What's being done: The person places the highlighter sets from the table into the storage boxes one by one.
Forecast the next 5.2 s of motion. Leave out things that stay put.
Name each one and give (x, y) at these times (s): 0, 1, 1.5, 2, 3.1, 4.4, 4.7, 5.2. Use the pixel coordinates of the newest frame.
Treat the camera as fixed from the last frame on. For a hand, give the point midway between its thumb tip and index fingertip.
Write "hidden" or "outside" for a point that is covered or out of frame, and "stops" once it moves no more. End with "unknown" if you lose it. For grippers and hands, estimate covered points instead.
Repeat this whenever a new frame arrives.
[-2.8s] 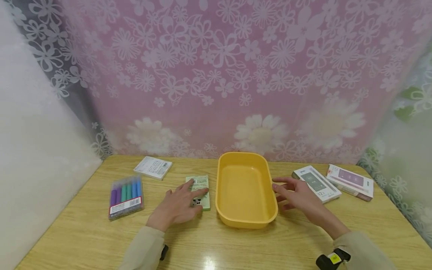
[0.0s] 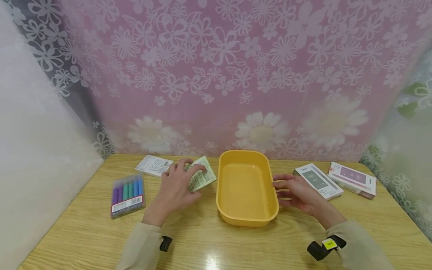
green panda highlighter box: (197, 176) (220, 178) (232, 181) (241, 186) (247, 200) stops
left hand: (207, 181) (228, 185) (239, 187) (249, 193) (257, 206) (258, 208) (262, 198) (259, 189)

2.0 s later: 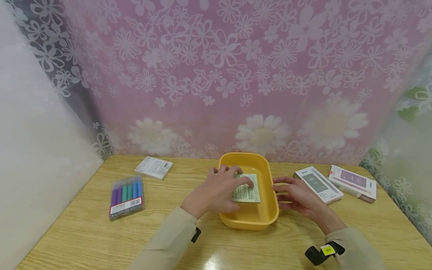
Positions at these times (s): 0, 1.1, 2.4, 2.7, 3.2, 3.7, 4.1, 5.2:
green panda highlighter box: (241, 188) (247, 202) stops
left hand: (249, 195) (257, 209) (258, 211) (262, 201) (259, 191) (247, 185) (232, 183) (197, 183)

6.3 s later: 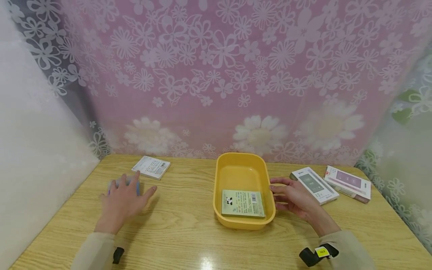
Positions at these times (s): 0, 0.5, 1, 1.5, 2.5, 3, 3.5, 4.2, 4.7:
clear pack of colored highlighters: (124, 196) (123, 195) (124, 194) (126, 193) (124, 190) (127, 185) (139, 176) (150, 174) (160, 170)
left hand: (153, 179) (144, 181) (140, 182) (142, 181) (142, 181) (147, 175) (158, 169) (168, 170) (177, 169)

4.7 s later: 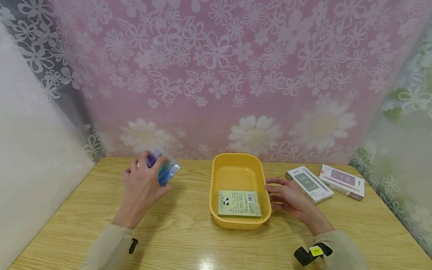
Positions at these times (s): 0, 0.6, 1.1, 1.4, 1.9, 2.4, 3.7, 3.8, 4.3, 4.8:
clear pack of colored highlighters: (155, 172) (170, 170) (181, 168) (191, 166) (206, 164) (220, 163) (240, 166) (240, 167) (239, 172) (239, 176)
left hand: (173, 170) (187, 171) (199, 170) (206, 169) (221, 171) (233, 169) (253, 173) (253, 174) (253, 179) (254, 182)

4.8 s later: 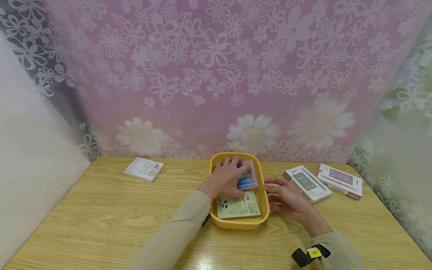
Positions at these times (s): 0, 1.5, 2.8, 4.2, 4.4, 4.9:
left hand: (252, 182) (249, 181) (221, 177) (182, 170) (178, 168) (164, 164)

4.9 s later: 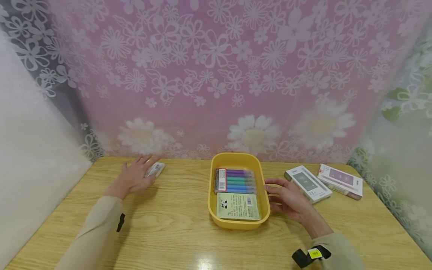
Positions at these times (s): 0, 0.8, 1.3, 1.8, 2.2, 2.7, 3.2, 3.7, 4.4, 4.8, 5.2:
small white highlighter box: (145, 169) (147, 169) (150, 171) (153, 181) (155, 181) (156, 182) (164, 173) (166, 170) (174, 169) (178, 169) (183, 170)
left hand: (165, 164) (163, 171) (167, 172) (168, 174) (171, 177) (171, 177) (175, 171) (179, 170) (184, 171) (188, 172) (194, 173)

